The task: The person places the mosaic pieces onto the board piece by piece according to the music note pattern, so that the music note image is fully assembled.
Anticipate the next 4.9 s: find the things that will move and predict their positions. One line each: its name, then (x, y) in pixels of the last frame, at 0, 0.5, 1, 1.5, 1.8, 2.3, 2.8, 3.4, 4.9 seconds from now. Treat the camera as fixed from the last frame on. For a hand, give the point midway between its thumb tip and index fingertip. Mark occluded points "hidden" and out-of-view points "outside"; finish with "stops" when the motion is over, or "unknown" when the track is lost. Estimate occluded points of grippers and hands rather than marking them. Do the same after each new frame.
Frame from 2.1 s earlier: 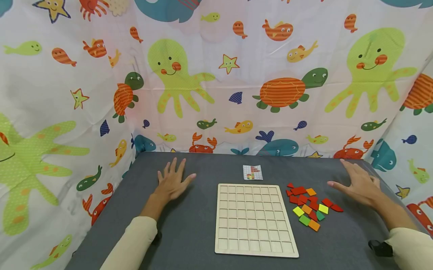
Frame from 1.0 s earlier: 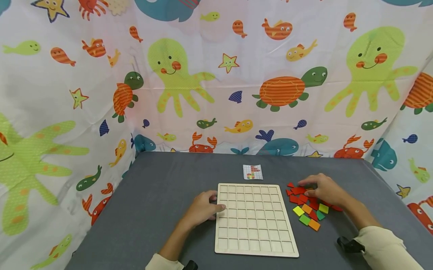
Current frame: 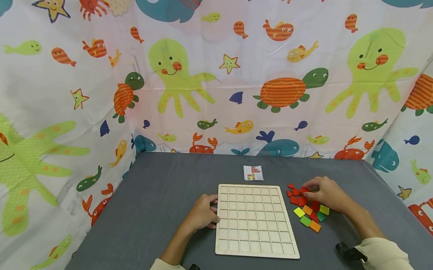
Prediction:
red square mosaic tile: (304, 191) (292, 190) (275, 188) (260, 188) (255, 189) (251, 189) stops
right hand: (302, 191) (289, 190) (274, 188) (260, 188) (255, 189) (251, 190) (249, 190) (256, 185) (289, 184)

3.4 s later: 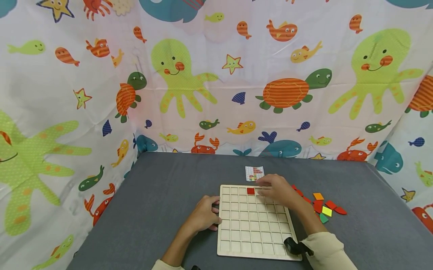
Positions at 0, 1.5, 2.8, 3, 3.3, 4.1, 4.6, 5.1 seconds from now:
red triangular mosaic tile: (294, 187) (294, 187) (292, 189) (292, 189) (291, 188) (276, 186) (265, 186) (260, 188)
right hand: (258, 186) (291, 185) (290, 190) (290, 190) (289, 188) (275, 188) (265, 188) (259, 189)

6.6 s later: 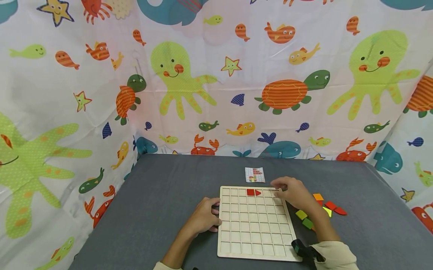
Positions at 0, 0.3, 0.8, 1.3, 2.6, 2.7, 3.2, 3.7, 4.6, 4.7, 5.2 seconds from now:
red square mosaic tile: (299, 195) (299, 195) (299, 195) (299, 195) (295, 192) (294, 191) (286, 189) (277, 187) (259, 192) (257, 194) (253, 198)
right hand: (273, 189) (281, 189) (295, 190) (298, 192) (296, 192) (295, 192) (286, 189) (278, 187) (262, 192) (260, 193) (256, 197)

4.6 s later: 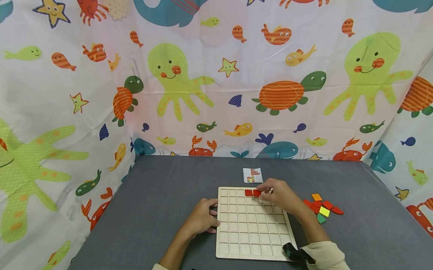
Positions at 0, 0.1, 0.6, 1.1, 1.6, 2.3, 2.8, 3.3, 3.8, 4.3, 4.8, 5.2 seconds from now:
red square mosaic tile: (257, 193) (255, 194) (251, 198) stops
red square mosaic tile: (307, 203) (307, 203) (307, 203) (307, 203) (307, 203) (307, 203) (307, 203) (306, 202) (308, 201) (304, 201) (290, 198) (278, 198)
right hand: (259, 193) (258, 194) (254, 197) (252, 199) (255, 197) (283, 192) (302, 197) (306, 200) (308, 202) (305, 202) (291, 200) (279, 198)

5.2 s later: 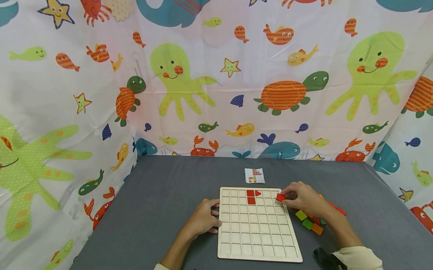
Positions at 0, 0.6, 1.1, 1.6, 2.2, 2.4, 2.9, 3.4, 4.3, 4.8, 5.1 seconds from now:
red square mosaic tile: (280, 198) (267, 197) (262, 200) stops
right hand: (281, 198) (268, 198) (263, 201) (261, 200) (262, 197) (266, 193) (281, 186) (294, 186) (295, 194) stops

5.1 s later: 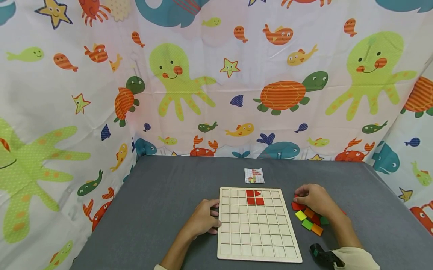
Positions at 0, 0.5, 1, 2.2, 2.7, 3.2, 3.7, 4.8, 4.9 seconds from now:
red triangular mosaic tile: (296, 197) (291, 194) (281, 194) (268, 201) stops
right hand: (295, 196) (289, 195) (279, 195) (268, 201) (267, 201) (275, 197) (293, 191) (302, 199) (299, 201)

